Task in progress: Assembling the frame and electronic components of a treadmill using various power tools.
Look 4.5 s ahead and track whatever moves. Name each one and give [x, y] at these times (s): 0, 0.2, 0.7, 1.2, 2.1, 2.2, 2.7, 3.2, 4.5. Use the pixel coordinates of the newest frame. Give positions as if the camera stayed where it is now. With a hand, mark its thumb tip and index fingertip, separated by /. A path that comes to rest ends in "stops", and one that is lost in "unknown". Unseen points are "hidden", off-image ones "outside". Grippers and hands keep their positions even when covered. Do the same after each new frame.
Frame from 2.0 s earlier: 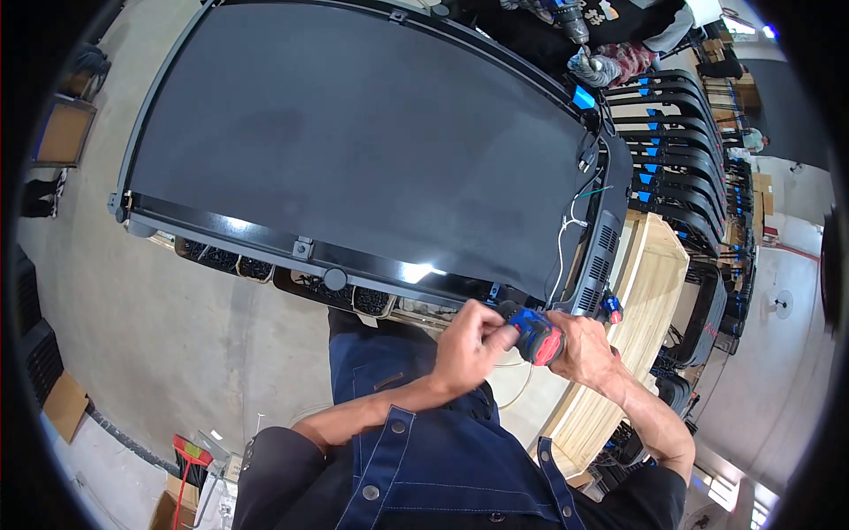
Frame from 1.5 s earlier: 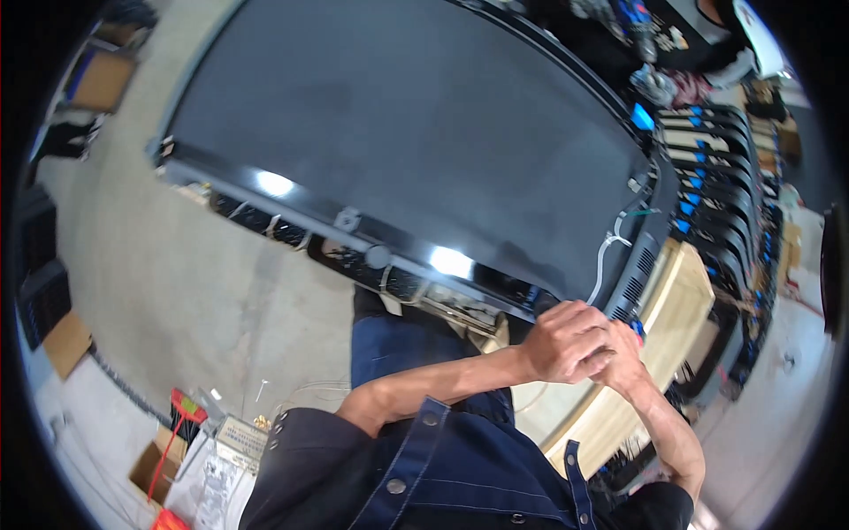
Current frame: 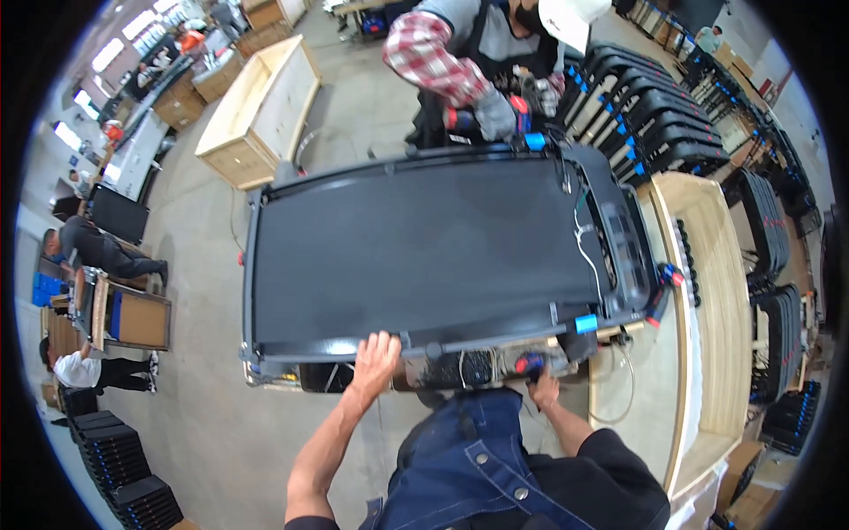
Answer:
assembled treadmill base with motor cover: [438, 258] [438, 258] [432, 255] [401, 285] [229, 403] [208, 409] [168, 390] [149, 312] [135, 332]
left hand: [397, 356]/[394, 347] [413, 365]/[395, 345] [401, 359]/[404, 339] [391, 389]/[375, 349] outside/[173, 510] outside/[149, 510] unknown
right hand: [527, 386]/[545, 369] [508, 383]/[516, 369] [481, 307]/[461, 306] [481, 308]/[461, 303] [273, 301]/[276, 314] [249, 314]/[254, 325] [206, 321]/[213, 329] [181, 292]/[185, 300] [152, 299]/[155, 301]

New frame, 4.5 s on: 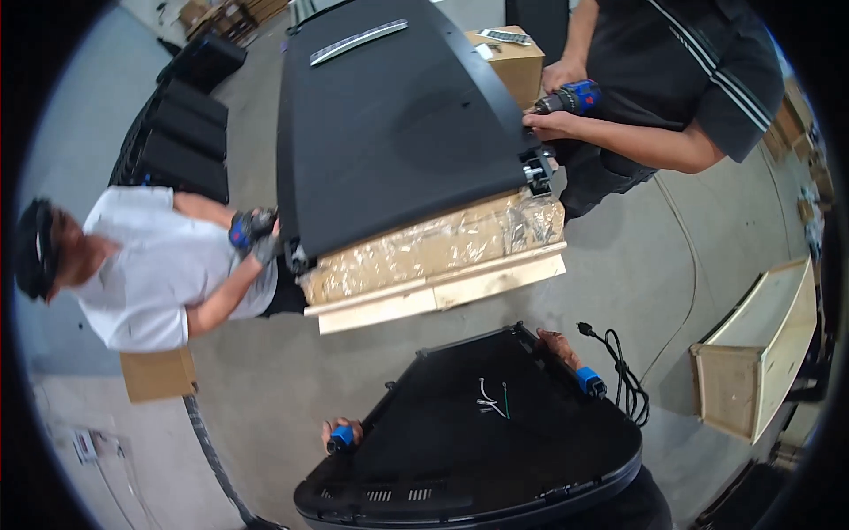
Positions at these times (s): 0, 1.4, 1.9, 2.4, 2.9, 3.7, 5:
assembled treadmill base with motor cover: [478, 431] [487, 414] stops
left hand: [312, 428]/[341, 429] [426, 515]/[431, 513] outside outside outside outside unknown
right hand: [531, 331]/[531, 346] outside outside outside outside outside unknown

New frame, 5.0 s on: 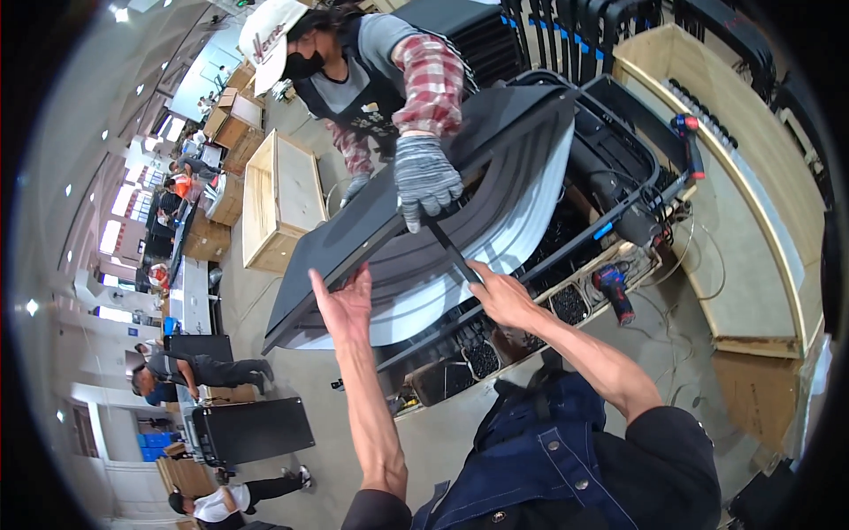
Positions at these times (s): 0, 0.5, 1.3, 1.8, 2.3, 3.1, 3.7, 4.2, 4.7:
black metal crossbar: [451, 249] [431, 228] [427, 260] [454, 303] [453, 310] hidden hidden hidden hidden
running deck board with belt loop: [424, 205] [425, 209] [427, 216] [426, 234] [421, 236] [427, 253] [439, 250] [469, 229] [463, 239]
left hand: [316, 272]/[336, 258] [323, 259]/[337, 251] [360, 269]/[371, 262] [401, 294]/[414, 288] [404, 313]/[425, 303] [387, 357]/[395, 358] [382, 378]/[391, 362] [367, 374]/[385, 366] [376, 354]/[389, 340]
right hand: [474, 287]/[473, 262] [441, 260]/[443, 242] [435, 283]/[435, 258] [447, 287]/[444, 284] [559, 203]/[555, 199] [610, 189]/[624, 204] [615, 188]/[616, 199] [612, 200]/[607, 213] [673, 177]/[664, 182]

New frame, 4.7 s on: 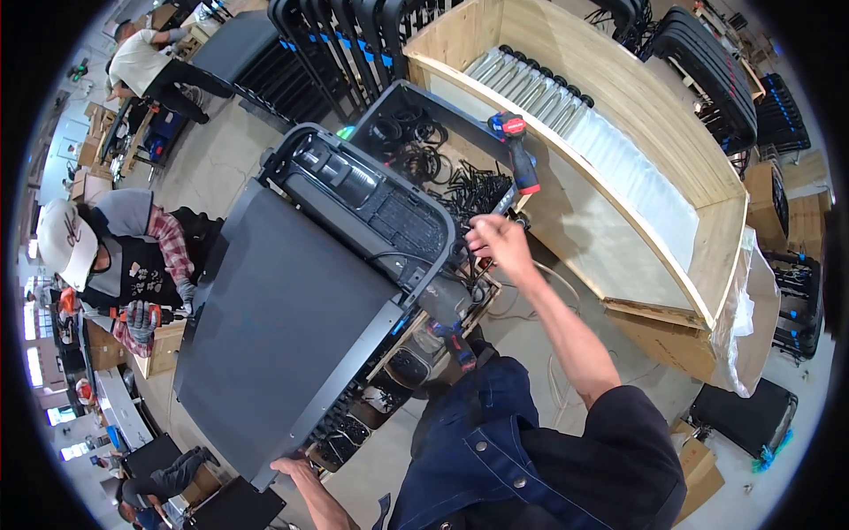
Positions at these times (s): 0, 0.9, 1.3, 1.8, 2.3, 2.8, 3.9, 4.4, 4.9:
running deck board with belt loop: [285, 331] [293, 323] [282, 357] [255, 390] [255, 390] [255, 390] [255, 390] [270, 361] [279, 342]
black pneumatic screwdriver: hidden [536, 222] [539, 204] [650, 234] [305, 492] [276, 482] [252, 476] [242, 468] [251, 472]
black bolt: hidden hidden hidden hidden [340, 454] [326, 473] [302, 425] hidden hidden
left hand: [268, 460]/[272, 442] [268, 479]/[275, 465] [286, 474]/[304, 459] [353, 445]/[352, 446] [344, 449]/[343, 447] [327, 481]/[324, 469] [300, 433]/[312, 424] [280, 447]/[291, 437] [337, 446]/[331, 446]
right hand: [479, 221]/[470, 225] [515, 236]/[522, 235] [532, 205]/[535, 202] [688, 228]/[667, 204] [301, 518]/[262, 472] [267, 467]/[252, 440] [270, 465]/[249, 461] [262, 462]/[242, 450] [344, 445]/[342, 438]

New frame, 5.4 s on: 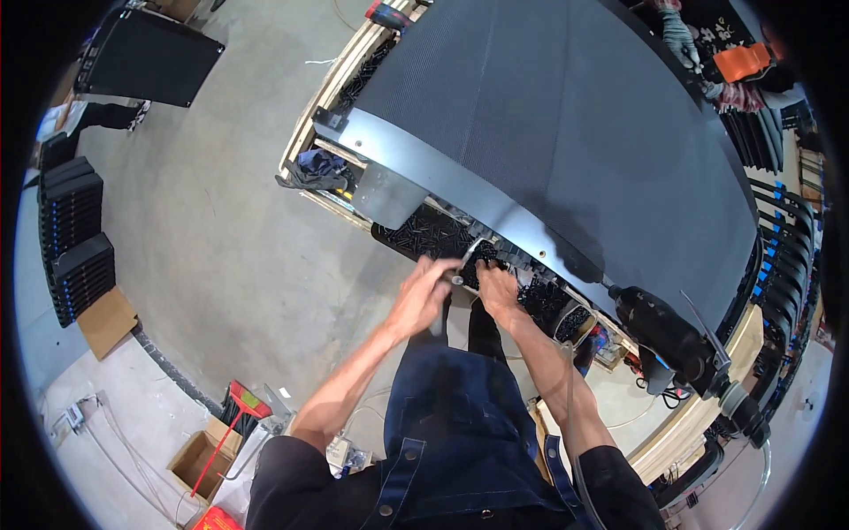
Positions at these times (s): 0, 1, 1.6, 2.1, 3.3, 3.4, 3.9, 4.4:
black pneumatic screwdriver: [674, 342] [674, 342] [674, 342] [674, 342] [680, 331] [675, 334] [675, 329] [677, 322]
small silver wrench: [448, 285] [509, 416] [516, 394] [521, 376] [546, 318] [545, 318] [546, 315] [573, 305]
small metal nut: hidden [536, 358] [588, 404] hidden hidden hidden hidden hidden
left hand: [444, 290]/[455, 264] [521, 376]/[525, 364] [576, 407]/[588, 406] [560, 325]/[553, 322] [583, 265]/[584, 254] [583, 266]/[584, 257] [579, 251]/[578, 251] [567, 238]/[575, 239]
right hand: [483, 274]/[482, 268] [544, 363]/[543, 350] [587, 405]/[593, 402] [610, 345]/[617, 331] [646, 334]/[684, 301] [643, 334]/[681, 301] [642, 346]/[683, 292] [657, 322]/[692, 261]

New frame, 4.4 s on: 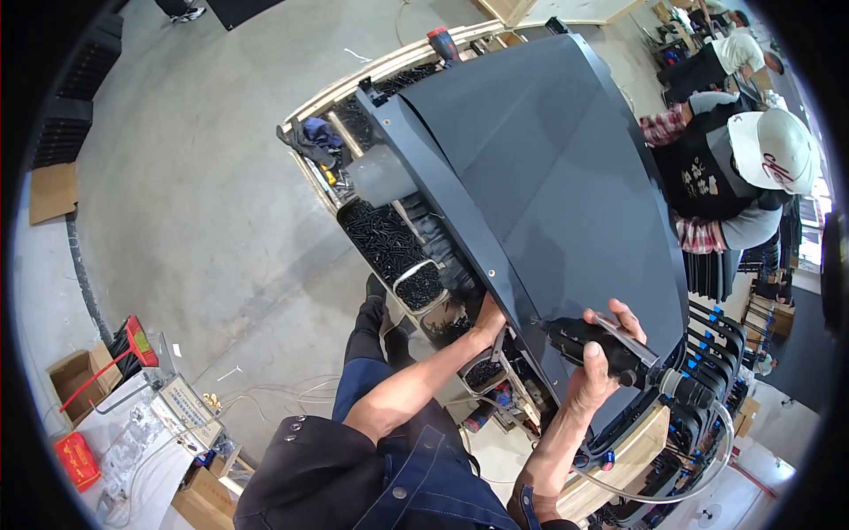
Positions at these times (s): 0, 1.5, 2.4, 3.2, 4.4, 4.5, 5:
running deck board with belt loop: [544, 212] [555, 253] [557, 246] [551, 252] stops
black pneumatic screwdriver: [604, 352] [565, 504] hidden hidden hidden hidden hidden
small silver wrench: [499, 344] hidden hidden [389, 256] stops
orange pneumatic screwdriver: hidden [527, 428] [527, 428] [523, 448] outside outside [579, 516]
left hand: [511, 285]/[518, 290] [489, 266]/[486, 268] [496, 262]/[482, 255] [440, 331]/[443, 316] [462, 323]/[463, 322] [464, 323]/[466, 323] [513, 432]/[516, 437]
right hand: [586, 348]/[624, 311] [561, 492]/[562, 495] [522, 457]/[522, 455] [507, 454]/[512, 448] outside outside [590, 520]/[603, 504]

